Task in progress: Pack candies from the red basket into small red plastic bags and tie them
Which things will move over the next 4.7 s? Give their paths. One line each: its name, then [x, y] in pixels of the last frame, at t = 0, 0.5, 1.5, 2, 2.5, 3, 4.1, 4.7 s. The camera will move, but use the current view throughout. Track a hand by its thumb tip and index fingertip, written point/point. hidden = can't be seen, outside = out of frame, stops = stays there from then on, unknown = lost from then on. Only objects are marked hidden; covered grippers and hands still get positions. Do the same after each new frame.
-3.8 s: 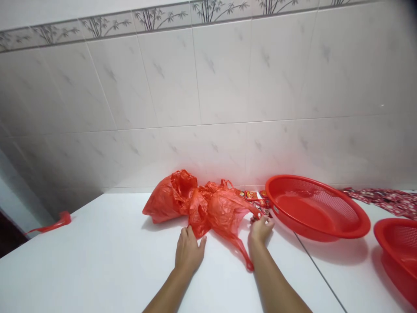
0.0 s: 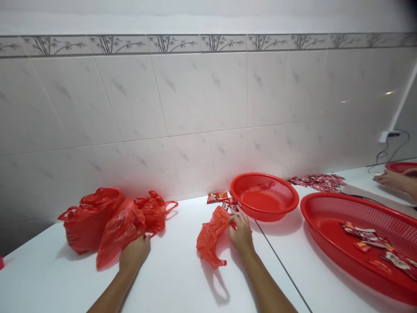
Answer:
small red plastic bag: [212, 235] [207, 235] [203, 248] [210, 246] [217, 244] [207, 252] [206, 268] [214, 267]
left hand: [148, 236]/[145, 238] [210, 259]/[222, 257] [199, 257]/[201, 256] [198, 267]/[200, 267] [206, 268]/[210, 252] [202, 265]/[198, 250] [209, 276]/[206, 245] [209, 268]/[218, 254]
right hand: [234, 227]/[229, 224] [228, 230]/[223, 229] [221, 229]/[225, 237] [195, 278]/[195, 280] unknown

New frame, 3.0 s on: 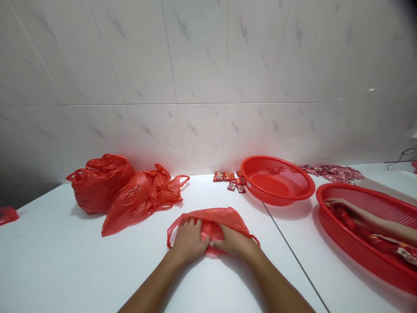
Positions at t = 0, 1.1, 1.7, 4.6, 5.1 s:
small red plastic bag: [212, 226] [212, 239] [221, 238] [208, 237] [193, 247]
large red mesh basket: [372, 233] [372, 233] [372, 233] hidden [204, 187]
handful of wrapped candies: [390, 245] [390, 245] [390, 245] hidden [190, 189]
left hand: [207, 237]/[202, 223] [214, 247]/[210, 220] [215, 241]/[225, 230] [204, 254]/[211, 234] [195, 238]/[202, 228]
right hand: [214, 245]/[209, 230] [227, 237]/[214, 238] [231, 260]/[222, 211] unknown

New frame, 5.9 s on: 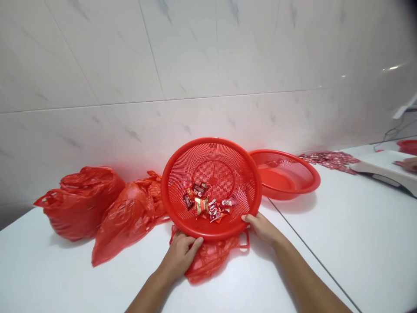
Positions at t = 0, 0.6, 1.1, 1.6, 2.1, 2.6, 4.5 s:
small red plastic bag: [211, 257] [186, 297] [186, 297] [186, 297] [186, 297] [186, 297] [210, 248]
large red mesh basket: [211, 189] [205, 195] [186, 208] [190, 207] [185, 210] [190, 205] hidden
handful of wrapped candies: [201, 203] [199, 209] [185, 225] [187, 226] [178, 226] [163, 223] [196, 234]
small batch of orange and red candies: [223, 208] [217, 214] [204, 225] [205, 226] [201, 229] [201, 226] hidden
left hand: [203, 237]/[199, 255] [199, 233]/[199, 220] [185, 226]/[185, 222] [185, 229]/[188, 213] [179, 226]/[179, 218] [169, 221]/[166, 222] [194, 237]/[189, 218]
right hand: [241, 217]/[239, 217] [233, 222]/[230, 219] [223, 237]/[217, 233] [226, 236]/[222, 236] [224, 239]/[217, 234] [226, 233]/[220, 229] unknown

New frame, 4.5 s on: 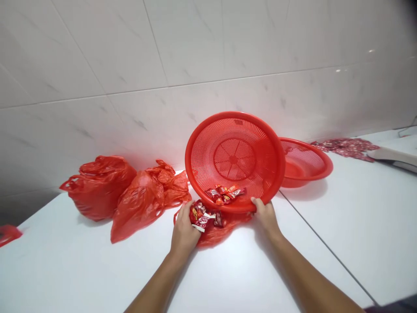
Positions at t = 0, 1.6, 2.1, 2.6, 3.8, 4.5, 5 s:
small red plastic bag: [216, 228] [220, 218] [220, 219] [219, 220] [226, 185] [234, 198] [237, 194]
large red mesh basket: hidden [330, 121] [346, 143] [379, 187] stops
handful of wrapped candies: [203, 217] [210, 218] [212, 219] [214, 221] hidden hidden hidden
left hand: [201, 219]/[195, 202] [200, 218]/[198, 200] [201, 220]/[199, 201] [203, 221]/[201, 200] [175, 163]/[168, 163] [220, 179]/[222, 178] [229, 199]/[227, 166]

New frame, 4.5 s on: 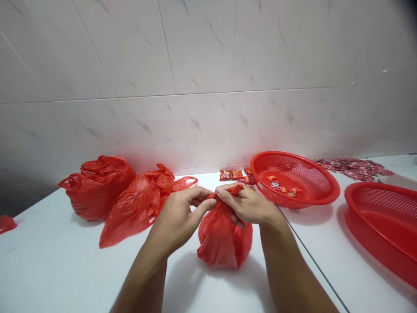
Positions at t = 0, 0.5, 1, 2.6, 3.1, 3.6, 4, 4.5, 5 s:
small red plastic bag: [225, 235] [230, 228] [207, 241] [204, 301] hidden hidden hidden hidden hidden
small red plastic bag: hidden hidden hidden hidden [172, 204] [178, 211] [197, 206] [199, 200] [213, 204]
small crumpled red plastic bag: hidden hidden hidden hidden hidden [196, 196] [213, 193] [211, 180] [211, 180]
left hand: [216, 199]/[218, 197] [224, 221]/[226, 184] [210, 191]/[214, 205] [200, 279]/[200, 291] unknown
right hand: [212, 190]/[221, 211] [220, 212]/[222, 219] [209, 200]/[201, 206] [220, 237]/[222, 246] [181, 228]/[177, 218] [196, 208]/[196, 209] [222, 214]/[218, 210] [230, 207]/[228, 198] [243, 201]/[242, 204]

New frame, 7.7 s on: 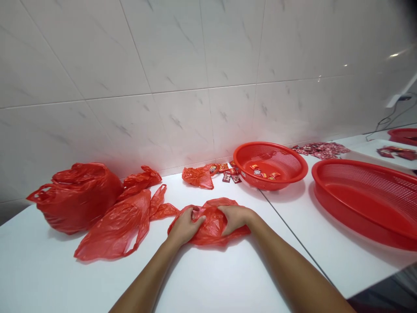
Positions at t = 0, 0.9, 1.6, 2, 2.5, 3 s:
round red mesh basket: [270, 165] [270, 165] [270, 165] [270, 165] [273, 164] [235, 161]
small batch of orange and red candies: [263, 173] [263, 173] [263, 173] [263, 173] [267, 174] [239, 181]
left hand: [202, 216]/[199, 212] [203, 233]/[209, 215] [202, 238]/[199, 215] [196, 235]/[193, 215] [200, 242]/[199, 215] [200, 242]/[196, 213]
right hand: [226, 239]/[214, 217] [216, 238]/[209, 202] [218, 244]/[210, 207] unknown

